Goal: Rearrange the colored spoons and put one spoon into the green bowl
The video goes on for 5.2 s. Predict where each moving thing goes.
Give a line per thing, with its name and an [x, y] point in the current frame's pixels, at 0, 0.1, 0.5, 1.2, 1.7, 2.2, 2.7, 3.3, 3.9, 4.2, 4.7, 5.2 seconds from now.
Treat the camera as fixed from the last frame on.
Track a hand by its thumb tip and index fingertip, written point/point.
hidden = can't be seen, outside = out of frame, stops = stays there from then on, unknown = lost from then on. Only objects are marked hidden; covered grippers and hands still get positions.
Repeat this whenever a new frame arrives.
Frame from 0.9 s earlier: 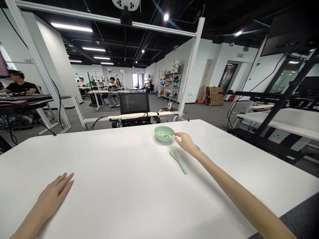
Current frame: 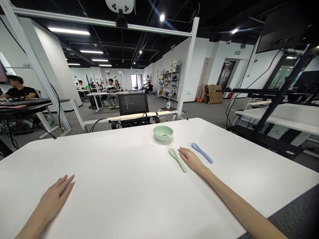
beige spoon: [167, 135] [167, 135] [166, 135] [170, 132] [175, 157] stops
green spoon: [177, 160] [177, 160] [177, 160] [176, 157] [154, 164] [150, 166] stops
left hand: [71, 183]/[72, 177] [71, 184]/[72, 177] [105, 171]/[108, 163] [189, 167]/[185, 157] [164, 174]/[162, 164] [159, 176]/[158, 165] [160, 176]/[158, 165] [159, 175]/[159, 165] [159, 174]/[159, 164] stops
right hand: [181, 153]/[177, 151] [181, 152]/[177, 150] [170, 132]/[169, 133] [172, 134]/[169, 132] [177, 159]/[174, 155] [178, 161]/[176, 155] [177, 160]/[175, 155] [177, 160]/[175, 155] stops

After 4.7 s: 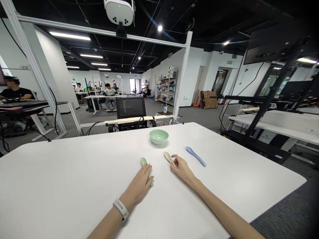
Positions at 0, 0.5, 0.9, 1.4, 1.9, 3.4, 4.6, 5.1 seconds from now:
beige spoon: [170, 160] [170, 160] [172, 163] [172, 163] [172, 163] [160, 138] [163, 139] [163, 139]
left hand: [153, 177]/[154, 166] [152, 177]/[153, 166] [99, 173]/[100, 163] [71, 183]/[71, 174] [74, 184]/[72, 177] stops
right hand: [171, 163]/[170, 158] [171, 162]/[170, 158] [177, 154]/[175, 149] [177, 156]/[174, 152] [177, 156]/[174, 153] [162, 137]/[161, 138] [177, 157]/[174, 155] [176, 146]/[172, 144]

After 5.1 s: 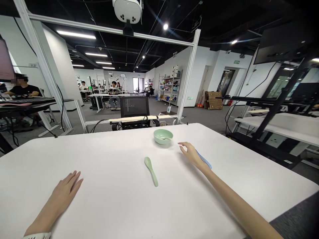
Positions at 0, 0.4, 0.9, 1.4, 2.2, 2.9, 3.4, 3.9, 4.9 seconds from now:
beige spoon: [167, 139] [165, 138] [165, 131] [175, 158] [175, 161] [177, 163] stops
green spoon: [152, 171] [152, 171] [152, 171] [152, 171] [152, 171] [152, 171] [152, 171] [151, 168] [199, 155]
blue spoon: [204, 160] [204, 160] [204, 160] [204, 160] [204, 160] [199, 155] [151, 166] [138, 173] [151, 171]
left hand: [80, 181]/[79, 173] [80, 181]/[80, 173] [80, 181]/[79, 173] [79, 181]/[80, 173] [79, 181]/[79, 173] [80, 180]/[80, 173] [143, 165]/[143, 176] [142, 161]/[137, 175] [153, 171]/[148, 167]
right hand: [180, 146]/[177, 144] [166, 136]/[165, 136] [167, 132]/[166, 133] [174, 157]/[175, 161] [173, 158]/[176, 167] [200, 156]/[201, 157] [149, 167]/[152, 166] [148, 171]/[148, 163] [199, 157]/[198, 155]

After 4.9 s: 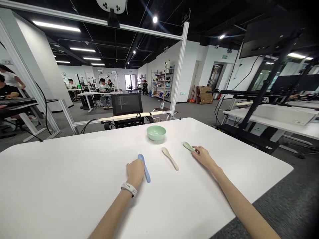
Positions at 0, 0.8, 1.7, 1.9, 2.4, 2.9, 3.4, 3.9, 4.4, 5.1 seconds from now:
beige spoon: [170, 158] [170, 158] [170, 158] [170, 158] [170, 158] [170, 158] [170, 158] [170, 158] [170, 158] [160, 132]
left hand: [147, 168]/[142, 165] [148, 168]/[143, 166] [148, 168]/[142, 164] [147, 168]/[142, 164] [114, 159]/[112, 169] [62, 187]/[62, 178] stops
right hand: [191, 150]/[190, 148] [190, 148]/[191, 152] [190, 148]/[192, 151] [191, 149]/[192, 151] [189, 147]/[186, 142] [174, 149]/[170, 145] [173, 150]/[170, 148] [173, 150]/[170, 148] [171, 151]/[171, 152] [161, 133]/[162, 135]

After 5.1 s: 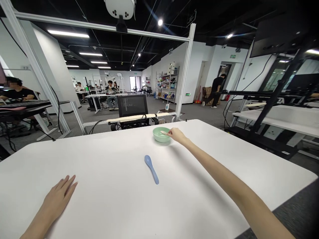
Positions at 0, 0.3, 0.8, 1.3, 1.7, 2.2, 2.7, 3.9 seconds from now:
beige spoon: [166, 133] [162, 136] [165, 136] [166, 136] [166, 136] [166, 136] [166, 136] [190, 152]
right hand: [167, 134]/[168, 136] [161, 135]/[165, 135] [167, 131]/[168, 133] [184, 153]/[181, 148] [185, 154]/[182, 151] [185, 154]/[182, 152] [172, 134]/[170, 134] [190, 153]/[191, 154]

